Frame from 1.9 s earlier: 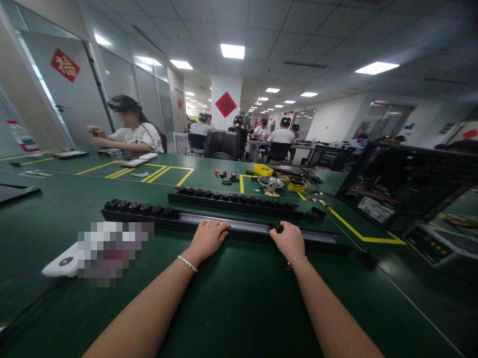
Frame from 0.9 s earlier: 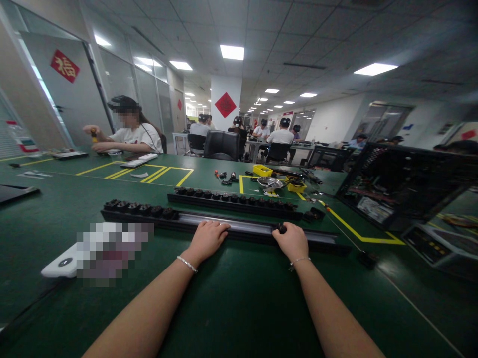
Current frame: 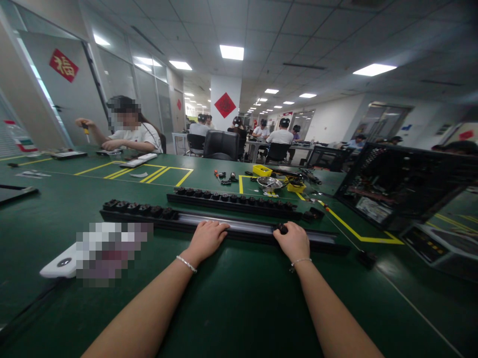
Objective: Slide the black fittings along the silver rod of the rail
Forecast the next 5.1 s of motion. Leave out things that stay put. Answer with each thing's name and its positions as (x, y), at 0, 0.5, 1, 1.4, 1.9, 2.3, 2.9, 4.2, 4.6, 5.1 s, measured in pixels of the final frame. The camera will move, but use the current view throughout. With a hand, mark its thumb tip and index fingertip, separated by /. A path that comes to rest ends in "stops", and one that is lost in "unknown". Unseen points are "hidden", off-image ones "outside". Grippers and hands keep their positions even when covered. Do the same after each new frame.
black plastic fitting: (283, 230) (285, 230) (286, 230) (287, 230) (288, 230) (291, 233) (293, 236) (297, 234) (300, 235) (302, 234)
right hand: (279, 230)/(281, 233) (282, 230)/(283, 232) (282, 231)/(284, 233) (283, 231)/(285, 234) (283, 231)/(286, 234) (286, 233)/(287, 233) (288, 237)/(289, 236) (292, 236)/(294, 233) (295, 236)/(296, 234) (296, 235)/(298, 233)

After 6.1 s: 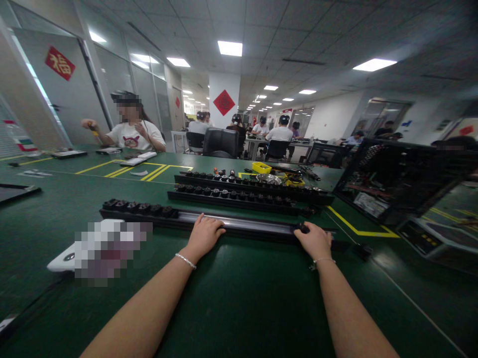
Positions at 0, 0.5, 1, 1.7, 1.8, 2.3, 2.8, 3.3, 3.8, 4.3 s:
black plastic fitting: (304, 229) (307, 229) (308, 230) (310, 229) (310, 229) (313, 228) (315, 229) (317, 229) (319, 230) (322, 231)
right hand: (297, 230)/(300, 228) (300, 229)/(303, 230) (299, 227)/(305, 230) (303, 228)/(308, 225) (303, 228)/(308, 225) (306, 229)/(312, 223) (309, 229)/(314, 223) (311, 230)/(315, 224) (312, 229)/(318, 224) (315, 230)/(321, 225)

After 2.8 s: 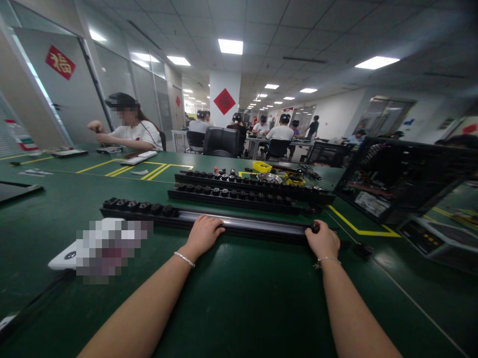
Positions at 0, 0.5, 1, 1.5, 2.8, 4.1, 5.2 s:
black plastic fitting: (315, 228) (317, 228) (320, 229) (322, 230) (327, 230) (330, 230) (336, 231)
right hand: (309, 228)/(315, 222) (311, 229)/(316, 224) (313, 229)/(319, 223) (315, 229)/(321, 224) (319, 228)/(330, 223) (321, 229)/(328, 226) (328, 231)/(334, 225)

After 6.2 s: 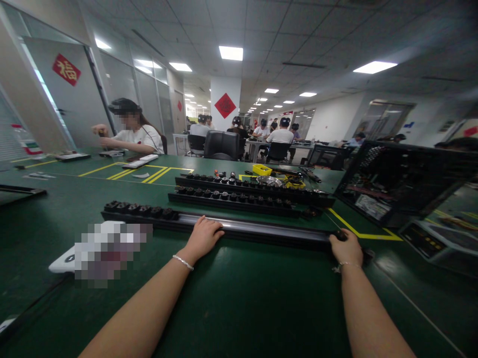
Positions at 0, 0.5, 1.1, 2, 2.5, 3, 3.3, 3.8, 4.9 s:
black plastic fitting: (341, 237) (343, 237) (344, 237) (348, 237) (355, 240) (365, 243) (360, 244) hidden hidden
left hand: (223, 232)/(222, 229) (223, 232)/(222, 230) (223, 232)/(222, 229) (223, 232)/(222, 229) (223, 232)/(222, 229) (223, 231)/(223, 229) (211, 219)/(211, 213) (186, 217)/(174, 207) (185, 217)/(178, 208)
right hand: (331, 235)/(341, 231) (331, 235)/(342, 235) (332, 235)/(342, 235) (339, 236)/(345, 235) (344, 235)/(350, 235) (353, 239)/(361, 239) (353, 243)/(364, 241) (336, 228)/(340, 220) (295, 230)/(290, 223)

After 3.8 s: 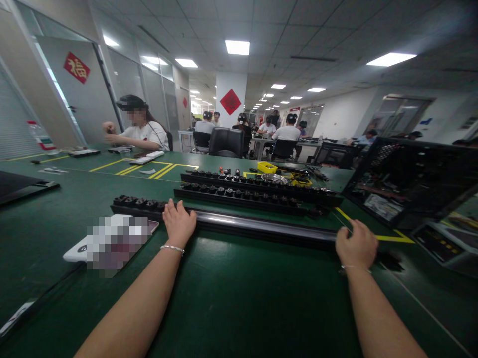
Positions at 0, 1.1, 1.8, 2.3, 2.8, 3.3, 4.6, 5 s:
black plastic fitting: (176, 210) (178, 211) (180, 210) (182, 210) (184, 209) (186, 210) (191, 211) (194, 211)
left hand: (191, 212)/(179, 202) (190, 212)/(184, 203) (191, 212)/(189, 206) (191, 211)/(191, 207) (192, 212)/(194, 208) (193, 212)/(195, 208) (197, 212)/(199, 207) (199, 213)/(190, 202)
right hand: (345, 228)/(349, 219) (301, 228)/(296, 222) stops

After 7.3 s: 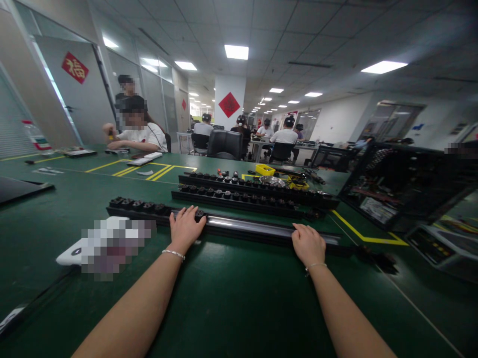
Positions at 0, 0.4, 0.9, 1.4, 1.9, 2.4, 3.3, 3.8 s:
black plastic fitting: (199, 216) (201, 216) (202, 216) (203, 217) (204, 217) (205, 217) stops
left hand: (204, 217)/(198, 208) (205, 217)/(199, 209) (206, 217)/(201, 210) (207, 218)/(202, 209) (208, 218)/(203, 208) (210, 218)/(205, 207) (208, 218)/(206, 211) (206, 219)/(209, 214)

